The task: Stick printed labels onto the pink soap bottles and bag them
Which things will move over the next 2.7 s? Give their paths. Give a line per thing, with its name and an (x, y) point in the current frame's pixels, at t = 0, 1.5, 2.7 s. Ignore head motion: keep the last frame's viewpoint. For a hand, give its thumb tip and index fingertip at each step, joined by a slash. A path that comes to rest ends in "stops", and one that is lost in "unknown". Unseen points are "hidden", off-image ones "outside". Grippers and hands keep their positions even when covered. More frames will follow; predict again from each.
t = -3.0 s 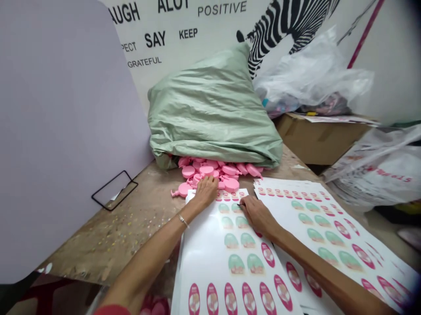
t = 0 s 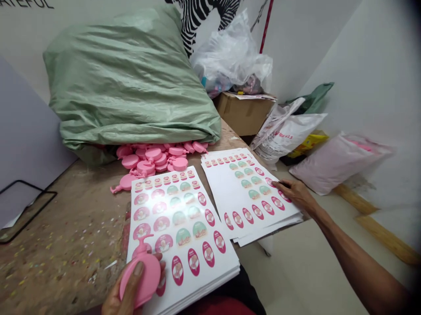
pink soap bottle: (140, 277) (143, 263) (142, 258)
small black tool: (282, 184) (174, 232) (164, 241)
printed label sheet: (247, 192) (223, 200) (223, 200)
round pink label: (164, 242) (164, 242) (145, 256)
left hand: (145, 257)/(144, 253) (142, 252)/(150, 245) (119, 252)/(145, 237)
right hand: (272, 184)/(275, 189) (174, 231)/(175, 232) (154, 248)/(151, 243)

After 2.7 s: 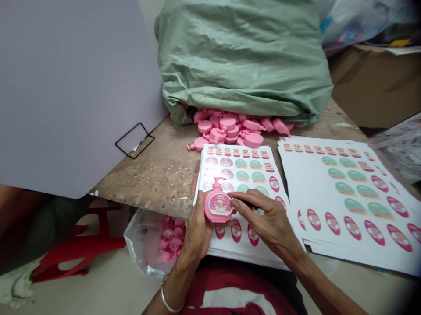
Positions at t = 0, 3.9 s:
right hand: (232, 201)/(227, 197) (225, 201)/(233, 209)

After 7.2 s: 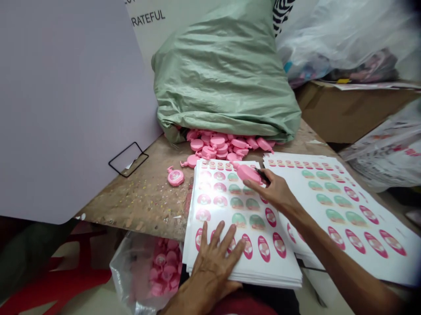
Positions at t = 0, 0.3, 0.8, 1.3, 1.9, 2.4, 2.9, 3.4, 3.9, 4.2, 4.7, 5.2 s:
pink soap bottle: (248, 173) (225, 222) (189, 204) (202, 193) (199, 192) (221, 204) (219, 205) (218, 204) (219, 204) (223, 205) (169, 194) (166, 185)
small black tool: (262, 176) (240, 219) (224, 219) (217, 213) (232, 215) (242, 201) (241, 202) (238, 202) (239, 201) (247, 187) (246, 153) (259, 155)
round pink label: (203, 214) (203, 214) (203, 214) (203, 214) (206, 214) (223, 203) (221, 205) (218, 204) (219, 203) (223, 204) (170, 193) (166, 184)
left hand: (242, 290)/(244, 240) (216, 232)/(212, 213) (197, 195)/(196, 190) (209, 185)/(208, 184) (206, 182)/(206, 180) (209, 184)/(226, 189) (207, 183)/(225, 188) (203, 184)/(223, 188) (210, 185)/(223, 188) (235, 214)/(227, 197) (171, 188)/(169, 195) (204, 185)/(200, 175)
right hand: (243, 181)/(252, 174) (222, 233)/(233, 213) (223, 217)/(223, 219) (217, 211)/(217, 217) (219, 212)/(223, 212) (233, 202)/(228, 197) (232, 204)/(227, 197) (230, 204)/(226, 197) (231, 201)/(229, 196) (224, 200)/(234, 176) (243, 156)/(244, 155) (249, 157)/(246, 163)

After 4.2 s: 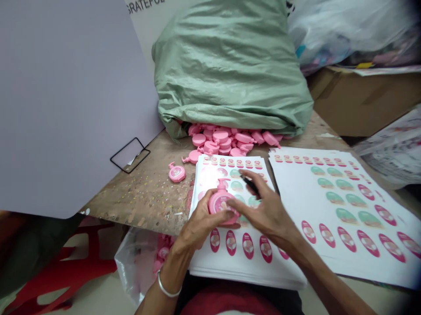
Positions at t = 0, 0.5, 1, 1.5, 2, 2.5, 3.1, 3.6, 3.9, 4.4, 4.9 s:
pink soap bottle: (222, 206) (169, 191) (163, 184) stops
pink soap bottle: hidden hidden (237, 165) (204, 199) (207, 200) (203, 197) (214, 200) (213, 200) (217, 201) (172, 195) (170, 189)
small black tool: (250, 185) (250, 148) (265, 150) (237, 193) (234, 196) (249, 187) (240, 196) (238, 196) (228, 181) (248, 141) (226, 208)
round pink label: (222, 205) (169, 190) (163, 182) stops
round pink label: (222, 198) (222, 198) (222, 198) (222, 198) (222, 198) (227, 187) (214, 200) (213, 199) (217, 199) (173, 195) (169, 187)
left hand: (236, 214)/(229, 196) (171, 184)/(170, 191) (204, 182)/(201, 172) (209, 190)/(210, 191) (213, 190)/(211, 191) (202, 186)/(205, 186) (197, 187)/(212, 184) (201, 188)/(212, 186) (206, 192)/(211, 191) (172, 186)/(168, 188) (208, 179)/(218, 184)
right hand: (226, 198)/(236, 173) (247, 151)/(248, 150) (253, 153)/(250, 159) (235, 191)/(236, 194) (229, 196)/(235, 198) (234, 186)/(241, 191) (224, 195)/(222, 191) (222, 195)/(221, 190) (213, 193)/(224, 171) (250, 149)/(248, 142) (232, 198)/(217, 192)

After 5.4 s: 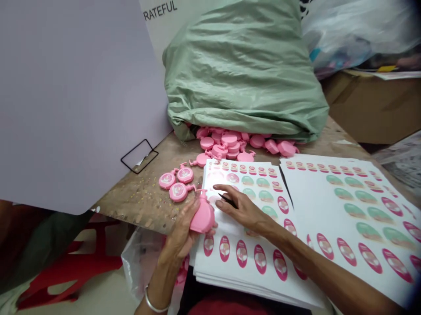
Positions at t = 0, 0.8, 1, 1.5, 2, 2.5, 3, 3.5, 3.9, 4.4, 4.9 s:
pink soap bottle: (202, 215) (209, 185) (212, 184) (211, 183) (213, 185) (220, 190) (221, 191) (221, 191) (220, 191) (203, 207) (176, 195)
small black tool: (226, 199) (228, 195) (227, 198) (229, 198) (248, 181) (246, 186) (244, 186) (243, 186) (243, 185) (245, 168) (250, 169)
round pink label: (215, 201) (215, 201) (215, 201) (214, 201) (224, 183) (221, 191) (221, 190) (221, 190) (220, 189) (203, 205) (176, 194)
left hand: (201, 201)/(205, 198) (212, 178)/(213, 176) (216, 176)/(216, 176) (216, 175)/(215, 175) (208, 173)/(216, 174) (208, 175)/(222, 175) (209, 174)/(225, 176) (208, 173)/(224, 176) (225, 186)/(227, 179) (207, 200)/(207, 194) (178, 189)/(173, 182)
right hand: (218, 200)/(214, 192) (227, 194)/(228, 196) (227, 195)/(229, 200) (224, 198)/(228, 201) (234, 182)/(232, 180) (231, 187)/(228, 181) (231, 187)/(228, 183) (231, 186)/(228, 182) (231, 186)/(229, 182) (233, 175)/(239, 161) (216, 156)/(221, 152)

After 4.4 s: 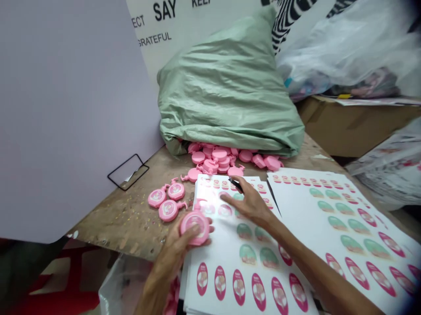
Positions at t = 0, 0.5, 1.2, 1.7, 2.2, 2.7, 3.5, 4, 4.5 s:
pink soap bottle: (195, 227) (166, 214) (165, 219) stops
pink soap bottle: hidden hidden (197, 205) (209, 211) (209, 212) (216, 215) (215, 217) (218, 226) (169, 207)
small black tool: (236, 184) (240, 185) (246, 187) (238, 207) (239, 209) (246, 213) (242, 213) (231, 197) (182, 175)
round pink label: (194, 226) (166, 213) (164, 217) stops
round pink label: (225, 210) (225, 210) (225, 210) (225, 210) (224, 209) (219, 216) (215, 217) (217, 224) (170, 206)
left hand: (198, 221)/(198, 212) (169, 207)/(163, 199) (203, 195)/(203, 193) (213, 200)/(213, 200) (210, 202)/(210, 201) (202, 200)/(217, 198) (198, 201)/(215, 200) (224, 231)/(218, 212) (175, 207)/(170, 200)
right hand: (224, 192)/(230, 176) (208, 172)/(212, 167) (245, 184)/(247, 190) (237, 205)/(239, 209) (233, 207)/(240, 210) (228, 212)/(225, 208) (225, 212)/(223, 208) (216, 213)/(225, 184) (182, 176)/(185, 175)

